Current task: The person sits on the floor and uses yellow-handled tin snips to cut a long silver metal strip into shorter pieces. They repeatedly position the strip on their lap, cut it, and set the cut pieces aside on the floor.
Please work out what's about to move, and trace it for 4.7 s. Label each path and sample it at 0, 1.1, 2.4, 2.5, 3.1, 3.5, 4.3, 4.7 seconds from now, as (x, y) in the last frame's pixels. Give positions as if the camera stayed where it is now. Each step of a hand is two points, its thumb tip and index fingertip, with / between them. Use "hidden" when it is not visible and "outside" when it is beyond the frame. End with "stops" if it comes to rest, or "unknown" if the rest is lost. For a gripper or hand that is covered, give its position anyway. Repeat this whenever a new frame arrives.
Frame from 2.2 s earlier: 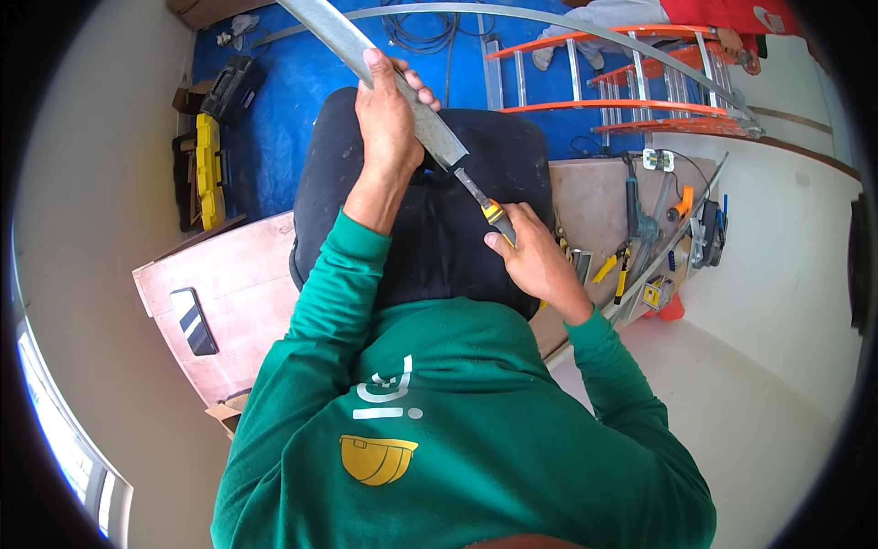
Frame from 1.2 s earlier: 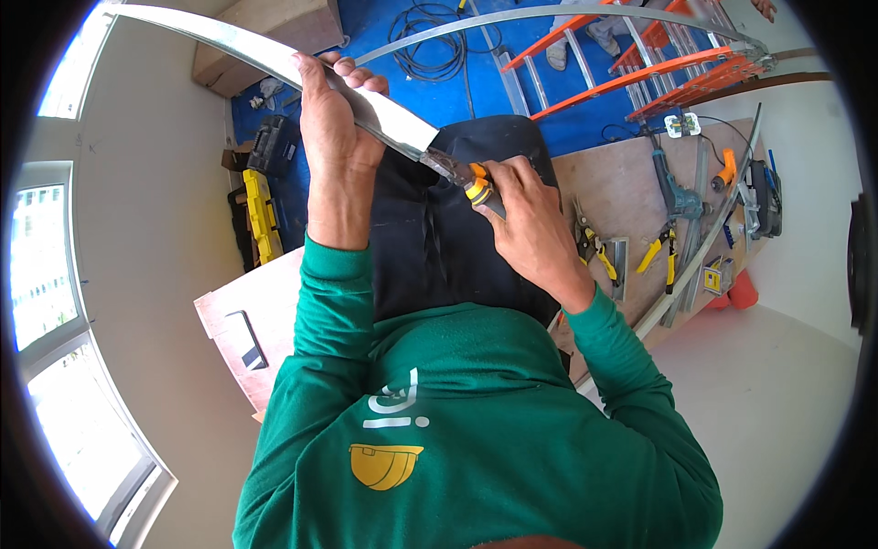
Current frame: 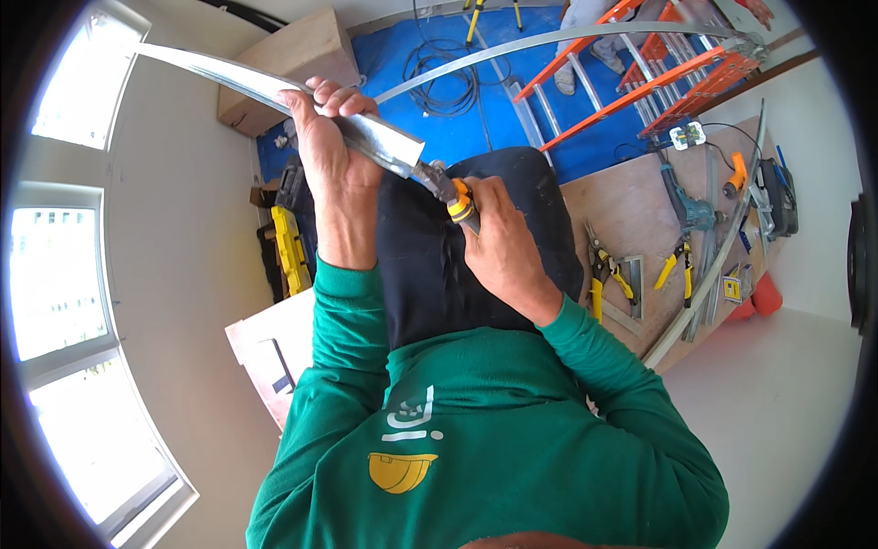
long silver metal strip: (279, 92) (264, 9) (189, 111) (181, 126) (186, 245) (223, 257) (233, 254) (254, 235)
orange and black pliers: (458, 203) (469, 90) (367, 137) (362, 138) (333, 279) (361, 275) (377, 283) (403, 261)
left hand: (270, 96)/(312, 82) (248, 7)/outside (151, 114)/(187, 113) (148, 112)/(185, 117) (202, 253)/(208, 242) (245, 285)/(250, 258) (249, 273)/(261, 249) (271, 246)/(280, 228)
right hand: (464, 217)/(468, 183) (461, 104)/(475, 80) (377, 151)/(362, 116) (372, 147)/(357, 117) (350, 297)/(328, 278) (389, 291)/(391, 280) (394, 304)/(388, 303) (421, 280)/(421, 278)

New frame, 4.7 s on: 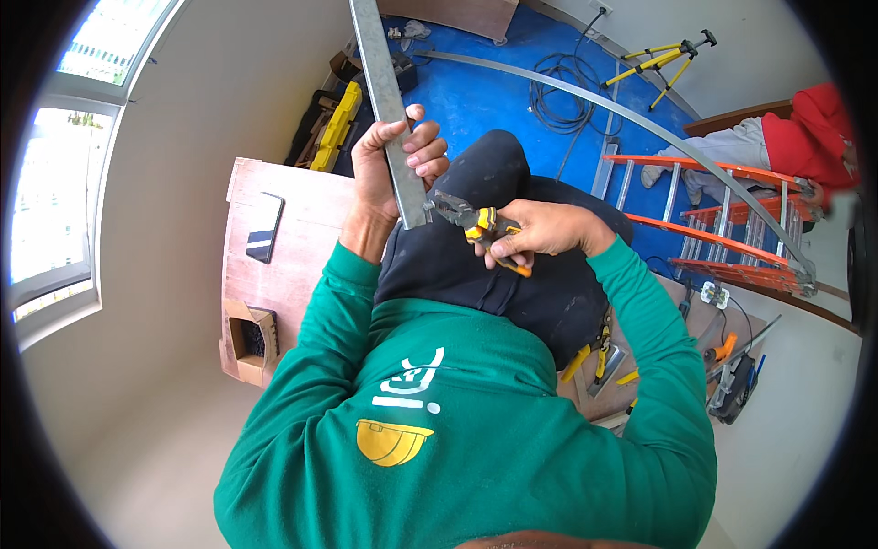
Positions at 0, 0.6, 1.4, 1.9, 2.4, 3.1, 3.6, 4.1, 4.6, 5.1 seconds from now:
long silver metal strip: (386, 99) (387, 110) (422, 37) (420, 43) (410, 73) (447, 83) (466, 51) (440, 22) (435, 12) outside
orange and black pliers: (486, 226) (497, 228) (582, 160) (574, 151) (540, 165) (563, 207) (558, 232) (597, 240) (644, 308) (643, 312)
left hand: (395, 122)/(415, 114) (381, 95)/(426, 90) outside outside (396, 50)/(446, 49) (437, 79)/(476, 83) (494, 78)/(506, 91) (474, 88)/(491, 99) (468, 89)/(491, 94) (486, 93)/(501, 100)
right hand: (493, 255)/(485, 251) (483, 259)/(515, 229) (591, 155)/(606, 107) (588, 137)/(602, 100) (565, 174)/(556, 151) (547, 209)/(544, 211) (550, 227)/(539, 230) (593, 239)/(579, 237) (628, 312)/(647, 313) (638, 288)/(659, 287)

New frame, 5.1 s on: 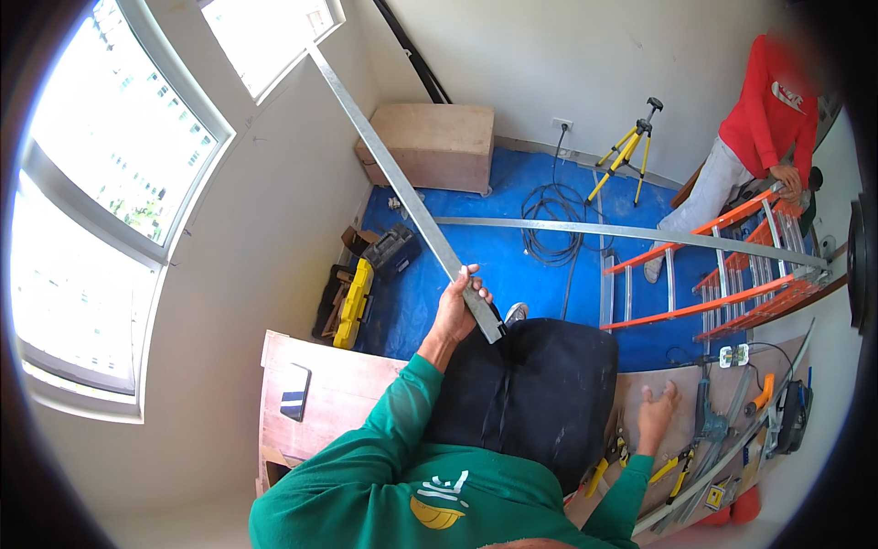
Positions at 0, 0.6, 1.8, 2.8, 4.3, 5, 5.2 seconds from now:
long silver metal strip: (402, 185) (447, 202) (547, 170) (471, 248) (431, 201) stops
left hand: (461, 266)/(477, 267) (551, 338)/(566, 341) (503, 132)/(509, 136) (446, 193)/(444, 190) (473, 247)/(474, 255) (577, 402)/(583, 387) (537, 368)/(539, 365)
right hand: (647, 390)/(669, 379) (561, 384)/(582, 359) (670, 315)/(685, 295) (613, 376)/(618, 371) (607, 368)/(611, 371) (632, 346)/(646, 332) (683, 279)/(690, 258)

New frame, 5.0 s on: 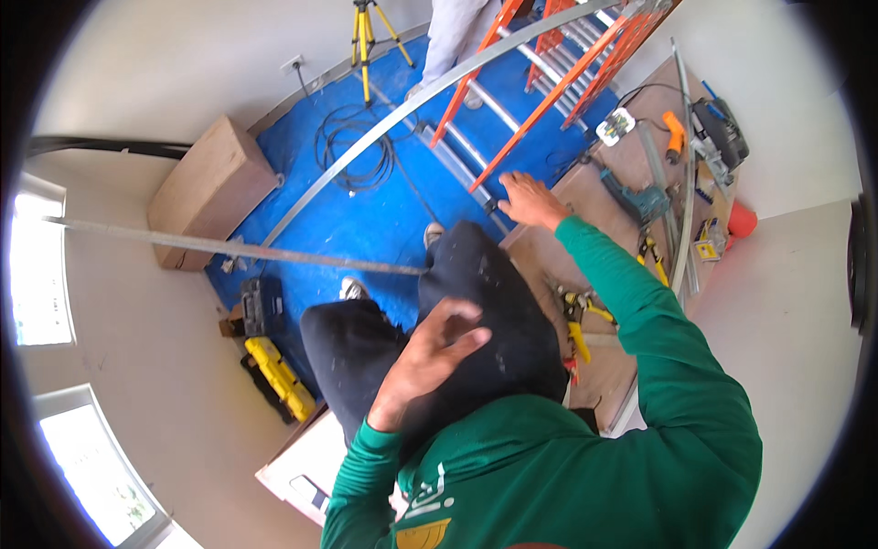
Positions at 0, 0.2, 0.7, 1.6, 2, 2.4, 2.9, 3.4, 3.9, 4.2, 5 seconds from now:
long silver metal strip: (412, 104) (412, 104) (347, 102) (429, 256) (205, 506) (246, 327) (158, 337) (278, 345) (305, 340) (298, 339) (248, 340)
yellow-handled tin snips: (575, 313) (575, 313) (575, 313) (575, 313) (575, 313) (575, 313) (575, 313) (575, 313) (575, 313) (575, 313) (562, 325)
left hand: (483, 336)/(476, 316) (429, 315)/(429, 309) (412, 281)/(420, 281) (392, 139)/(437, 121) (156, 220)/(198, 179) (107, 272)/(123, 252) (304, 365)/(342, 319) (341, 351)/(376, 325) (343, 361)/(390, 333) (340, 361)/(386, 339) (265, 364)/(301, 343)
right hand: (502, 202)/(506, 177) (500, 102)/(491, 77) (499, 55)/(494, 51) (764, 221)/(769, 208) (685, 311)/(702, 280) (492, 374)/(500, 347) (311, 341)/(323, 315) (345, 276)/(351, 224) (610, 328)/(628, 306) (565, 336)/(594, 296) (561, 367)/(548, 338)

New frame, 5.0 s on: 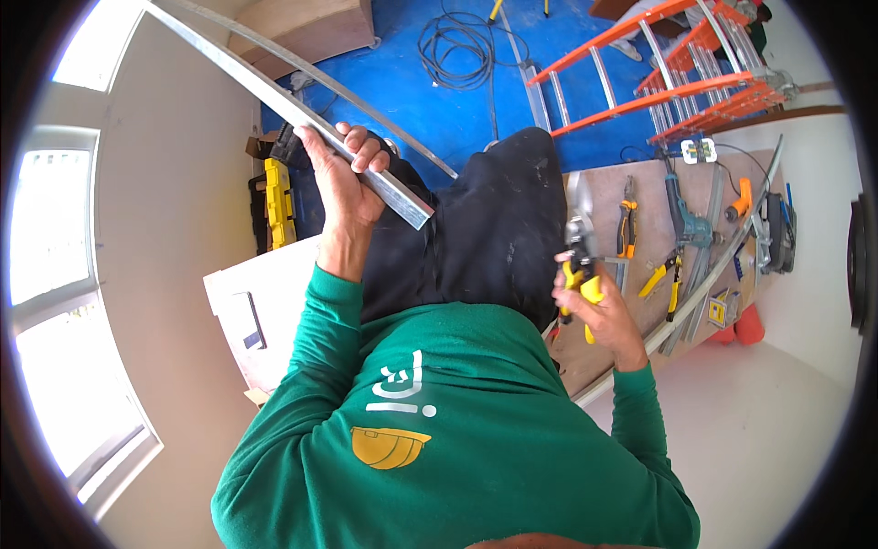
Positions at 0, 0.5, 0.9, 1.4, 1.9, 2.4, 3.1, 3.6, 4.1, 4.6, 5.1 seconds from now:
long silver metal strip: (291, 110) (326, 131) (336, 142) (339, 142) (343, 144) (349, 148) (351, 151) stops
yellow-handled tin snips: (580, 261) (496, 253) (492, 256) (488, 253) stops
left hand: (296, 131)/(343, 129) (303, 134)/(352, 131) (302, 139)/(354, 134) (304, 136)/(357, 132) stops
right hand: (561, 298)/(562, 265) (511, 298)/(502, 273) (515, 298)/(500, 271) (504, 301)/(493, 263) (500, 300)/(492, 259) (499, 296)/(494, 266) (500, 295)/(491, 266) (500, 290)/(497, 275) (492, 296)/(496, 285) (472, 284)/(497, 277) (487, 291)/(499, 282)

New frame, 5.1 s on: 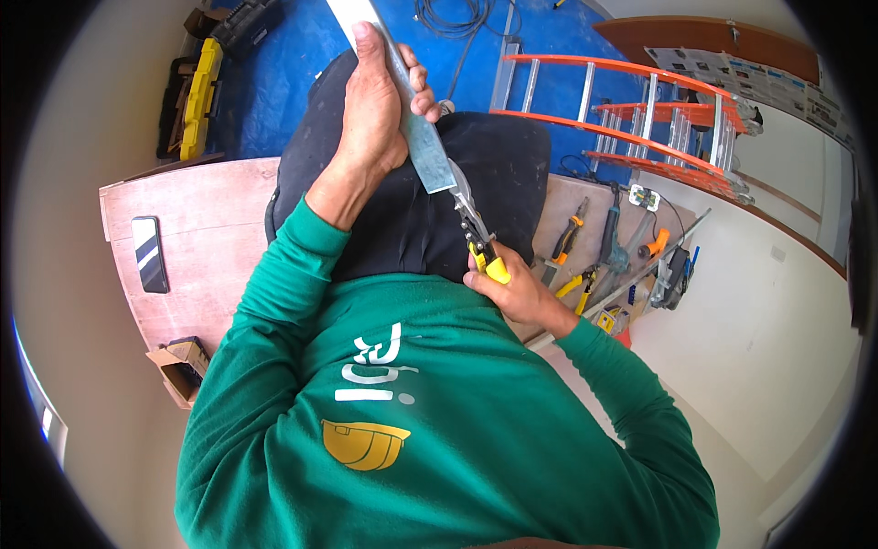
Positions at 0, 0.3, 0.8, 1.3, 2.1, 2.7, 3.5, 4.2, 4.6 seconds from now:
long silver metal strip: (394, 85) (394, 98) (394, 69) (411, 57) (408, 70) (414, 71) (414, 72) (415, 72) (404, 60)
yellow-handled tin snips: (476, 233) (472, 229) (493, 248) (494, 236) (491, 222) (487, 223) (488, 224) (485, 222) (478, 219)
left hand: (349, 27)/(409, 62) (349, 34)/(403, 67) (353, 21)/(415, 46) (376, 7)/(425, 37) stops
right hand: (466, 277)/(475, 268) (465, 266)/(476, 263) (486, 295)/(493, 276) (484, 282)/(497, 259) (479, 262)/(497, 251) (476, 267)/(488, 249) (476, 264)/(485, 245) stops

